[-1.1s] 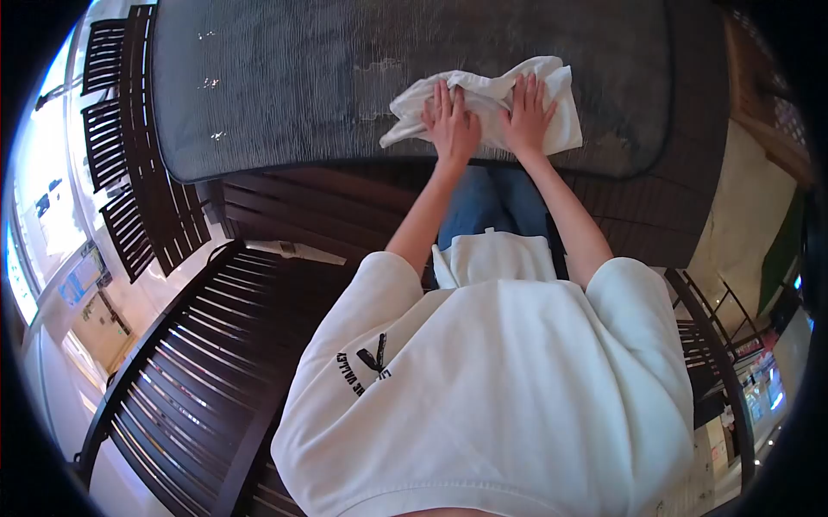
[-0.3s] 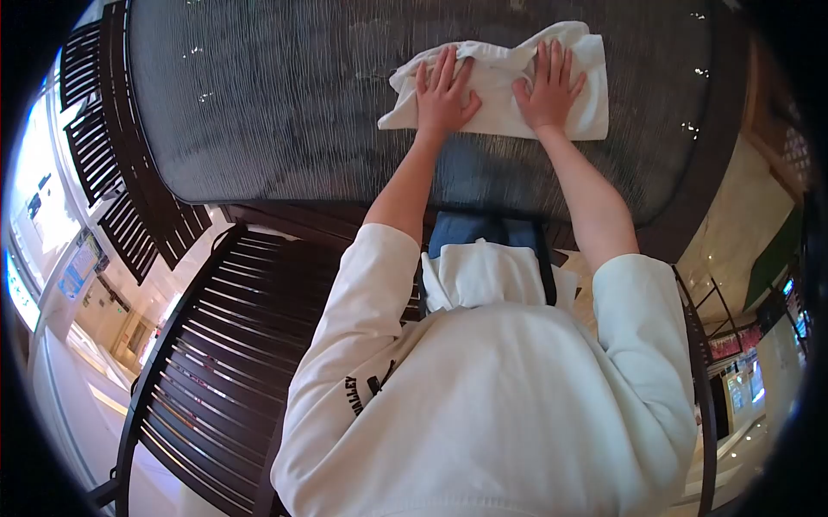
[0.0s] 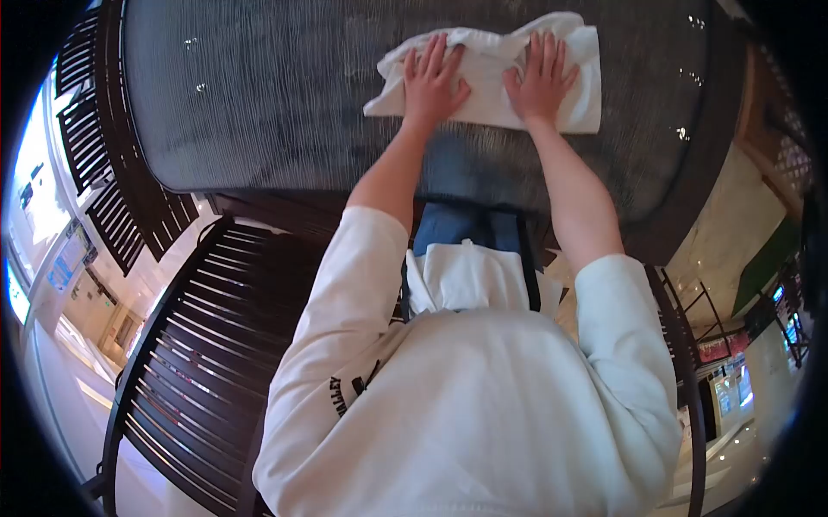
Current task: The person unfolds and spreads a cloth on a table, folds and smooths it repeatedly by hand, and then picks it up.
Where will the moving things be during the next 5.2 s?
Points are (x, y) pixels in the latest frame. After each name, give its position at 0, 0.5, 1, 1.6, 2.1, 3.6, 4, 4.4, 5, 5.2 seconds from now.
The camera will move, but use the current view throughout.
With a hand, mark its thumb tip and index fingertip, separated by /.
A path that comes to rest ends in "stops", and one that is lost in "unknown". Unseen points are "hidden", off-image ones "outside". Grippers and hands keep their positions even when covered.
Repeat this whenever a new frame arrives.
white cloth: (488, 78) (487, 129) (487, 161) (485, 66) hidden (478, 150) (322, 99) (293, 106) (379, 74) (558, 105)
left hand: (462, 81)/(461, 47) (462, 142)/(461, 114) (464, 167)/(460, 145) (477, 62)/(462, 31) unknown
right hand: (507, 71)/(532, 39) (503, 133)/(525, 105) (501, 169)/(522, 140) (493, 67)/(507, 27) unknown

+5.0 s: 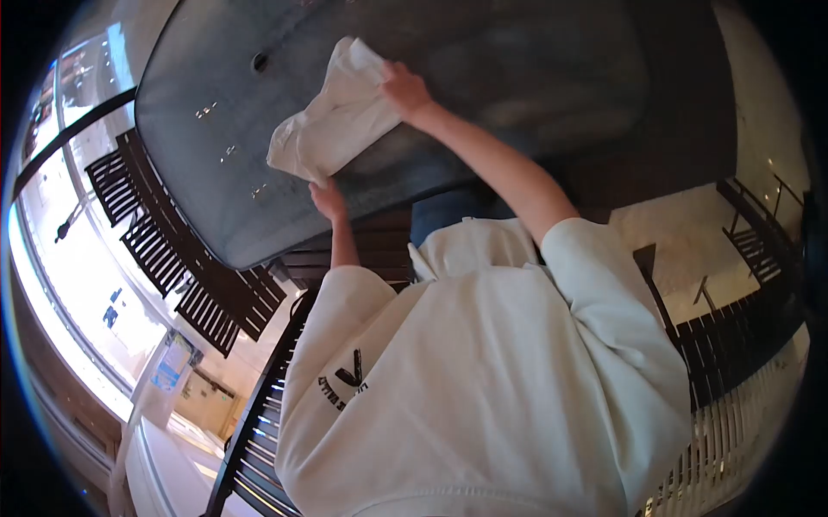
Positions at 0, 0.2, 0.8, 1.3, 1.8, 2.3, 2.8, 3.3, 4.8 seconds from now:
white cloth: (336, 114) (478, 51) (542, 76) (551, 76) (557, 70) (544, 69) (542, 68) (573, 79) (531, 54)
left hand: (327, 173)/(319, 179) (445, 120)/(435, 123) (467, 159)/(449, 145) (452, 59)/(433, 56) (578, 105)/(550, 88) (528, 78)/(488, 83) (515, 81)/(482, 85) (559, 95)/(529, 98) unknown
right hand: (387, 93)/(388, 85) (553, 52)/(545, 42) (592, 107)/(608, 81) (625, 85)/(621, 71) (599, 74)/(588, 44) (584, 67)/(567, 34) (577, 56)/(555, 30) (609, 71)/(585, 46) (545, 52)/(506, 16)

